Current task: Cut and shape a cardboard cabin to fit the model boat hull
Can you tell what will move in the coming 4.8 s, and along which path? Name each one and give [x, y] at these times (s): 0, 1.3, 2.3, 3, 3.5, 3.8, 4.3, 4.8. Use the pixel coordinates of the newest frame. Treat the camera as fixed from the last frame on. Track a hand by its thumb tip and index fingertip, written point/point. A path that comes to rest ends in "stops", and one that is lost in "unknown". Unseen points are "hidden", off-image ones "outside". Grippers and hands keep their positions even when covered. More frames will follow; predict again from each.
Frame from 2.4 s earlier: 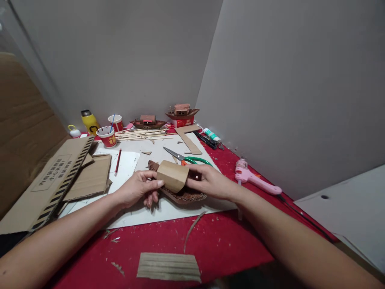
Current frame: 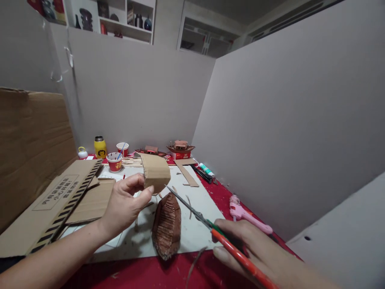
curved cardboard cabin piece: [156, 172] [157, 176] [155, 167] [160, 176] [161, 176] [162, 177] [162, 177] [165, 179]
orange and green handled scissors: [210, 226] [208, 225] [209, 230] [209, 231] [206, 234] [206, 235] [204, 233] [205, 231]
left hand: [154, 188]/[148, 196] [154, 190]/[153, 198] [149, 182]/[148, 184] [156, 188]/[154, 193] [157, 195]/[160, 202] [157, 198]/[160, 204] [158, 199]/[162, 202] [161, 193]/[162, 197]
right hand: [209, 250]/[215, 252] [205, 238]/[230, 250] [212, 241]/[230, 264] [204, 244]/[223, 261] [200, 246]/[219, 266] [199, 249]/[224, 268] [199, 248]/[221, 262] [200, 248]/[223, 259]

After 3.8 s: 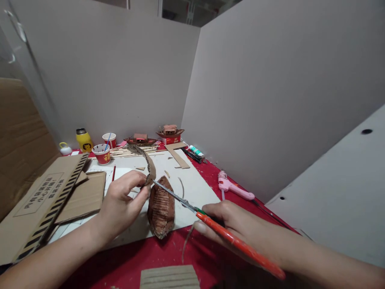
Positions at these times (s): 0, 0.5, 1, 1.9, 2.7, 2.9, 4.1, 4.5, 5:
curved cardboard cabin piece: [150, 164] [150, 164] [153, 165] [151, 164] [138, 174] [135, 176] [148, 177] stops
orange and green handled scissors: [197, 212] [195, 211] [197, 209] [219, 223] [222, 201] [222, 191] [208, 205] [206, 218] [201, 215]
left hand: [147, 185]/[150, 191] [148, 186]/[152, 189] [151, 180]/[152, 184] [143, 168]/[134, 169] [137, 170]/[134, 148] [135, 168]/[131, 146] [148, 171]/[154, 171] [146, 171]/[146, 179] [145, 178]/[147, 182]
right hand: [191, 227]/[214, 238] [191, 225]/[212, 233] [192, 225]/[214, 230] [223, 236]/[224, 247] [220, 221]/[230, 214] [210, 207]/[225, 208] [200, 216]/[206, 224] [205, 234]/[212, 244] [198, 228]/[210, 239]

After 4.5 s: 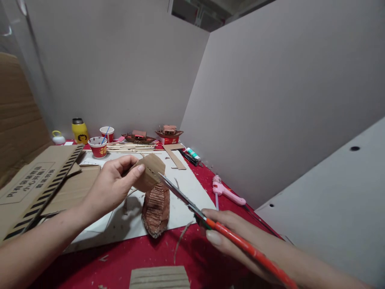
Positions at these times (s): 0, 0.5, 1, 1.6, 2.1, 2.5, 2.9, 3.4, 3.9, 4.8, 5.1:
curved cardboard cabin piece: [149, 173] [150, 172] [154, 173] [152, 178] [153, 183] [153, 196] [153, 197] [154, 195] [158, 180] stops
orange and green handled scissors: [204, 218] [198, 215] [198, 218] [199, 222] [203, 230] [211, 239] [210, 239] [207, 241] [205, 229] [202, 223] [201, 225]
left hand: [147, 166]/[145, 174] [145, 174]/[147, 178] [146, 179]/[150, 180] [150, 185]/[153, 187] [150, 202]/[161, 199] [155, 243]/[174, 232] [160, 241]/[173, 235] [160, 215]/[170, 215] [153, 187]/[159, 183] [154, 180]/[156, 173] [155, 180]/[157, 173]
right hand: [204, 234]/[207, 244] [196, 228]/[205, 240] [193, 232]/[203, 240] [191, 235]/[211, 248] [195, 245]/[211, 247] [203, 247]/[216, 248] [199, 246]/[213, 243] [200, 251]/[212, 250] [195, 246]/[219, 246] [194, 238]/[214, 248] [192, 241]/[217, 245]

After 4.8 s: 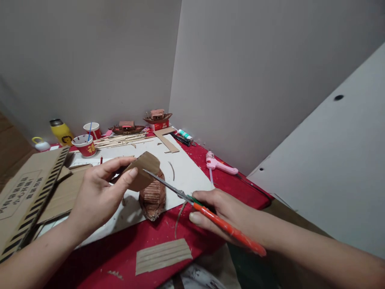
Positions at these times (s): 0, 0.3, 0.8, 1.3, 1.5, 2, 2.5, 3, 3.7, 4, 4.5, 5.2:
curved cardboard cabin piece: [143, 171] [144, 171] [146, 174] [148, 175] [150, 175] [147, 176] [147, 176] [148, 177] [149, 176] [125, 162] [148, 195] [130, 175]
orange and green handled scissors: [194, 201] [193, 203] [193, 207] [194, 208] [198, 207] [193, 208] [190, 207] [195, 208] [194, 207] [201, 216] [182, 163] [172, 154]
left hand: [139, 170]/[141, 164] [139, 170]/[141, 163] [140, 173]/[143, 166] [142, 174]/[144, 167] [142, 174]/[145, 166] [143, 171]/[146, 166] [144, 174]/[145, 168] [145, 171]/[147, 164] [150, 177]/[147, 172] [130, 158]/[124, 152] [154, 191]/[148, 182] [132, 171]/[130, 161]
right hand: [186, 217]/[207, 221] [185, 220]/[209, 218] [187, 221]/[207, 225] [188, 225]/[208, 224] [191, 224]/[212, 223] [191, 224]/[199, 225] [182, 222]/[198, 224] [187, 225]/[205, 225] [188, 224]/[207, 223] [194, 231]/[213, 229] [159, 191]/[170, 181] [152, 176]/[163, 170]

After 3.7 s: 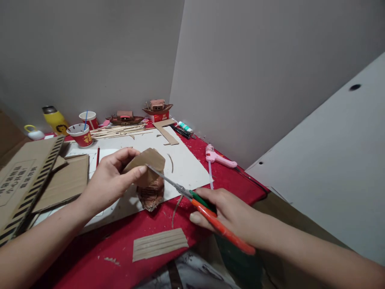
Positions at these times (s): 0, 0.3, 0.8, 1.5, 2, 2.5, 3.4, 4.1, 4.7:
curved cardboard cabin piece: [147, 167] [121, 151] [146, 185] [127, 165] [89, 131] [115, 145] [123, 147] [131, 132] [137, 145]
orange and green handled scissors: [192, 197] [199, 207] [183, 153] [172, 143] [141, 211] [157, 200] [163, 201] [159, 193] [163, 201]
left hand: [148, 167]/[145, 163] [127, 147]/[121, 141] [152, 182]/[146, 173] [129, 161]/[127, 150] [88, 130]/[75, 119] [101, 140]/[96, 135] [125, 151]/[117, 146] [123, 155]/[119, 157] [128, 157]/[121, 142]
right hand: [186, 215]/[204, 214] [192, 221]/[211, 219] [157, 182]/[169, 172] [150, 166]/[162, 160] [149, 217]/[127, 240] [168, 208]/[145, 228] [172, 204]/[156, 228] [170, 193]/[155, 221] [170, 211]/[159, 223]

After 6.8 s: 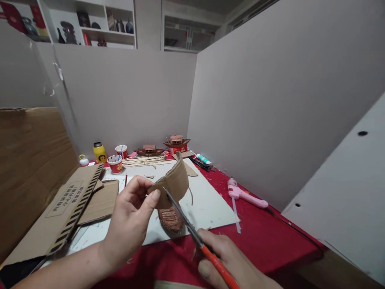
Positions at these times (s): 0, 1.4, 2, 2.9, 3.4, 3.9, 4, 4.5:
curved cardboard cabin piece: [170, 185] [166, 188] [169, 186] [160, 165] [165, 163] [164, 170] [163, 172] [159, 169]
orange and green handled scissors: [201, 243] [201, 244] [203, 244] [199, 236] [199, 236] [194, 234] [192, 236] [188, 230]
left hand: [161, 190]/[156, 192] [157, 188]/[153, 192] [162, 185]/[156, 187] [151, 173]/[144, 176] [155, 180]/[149, 181] [154, 179]/[149, 184] [154, 179]/[149, 184] [148, 176]/[143, 182]
right hand: [194, 264]/[198, 267] [208, 258]/[198, 274] [205, 261]/[215, 274] [207, 251]/[209, 273] [204, 248]/[207, 272] [198, 245]/[202, 266] [195, 245]/[201, 266] [189, 239]/[197, 258]

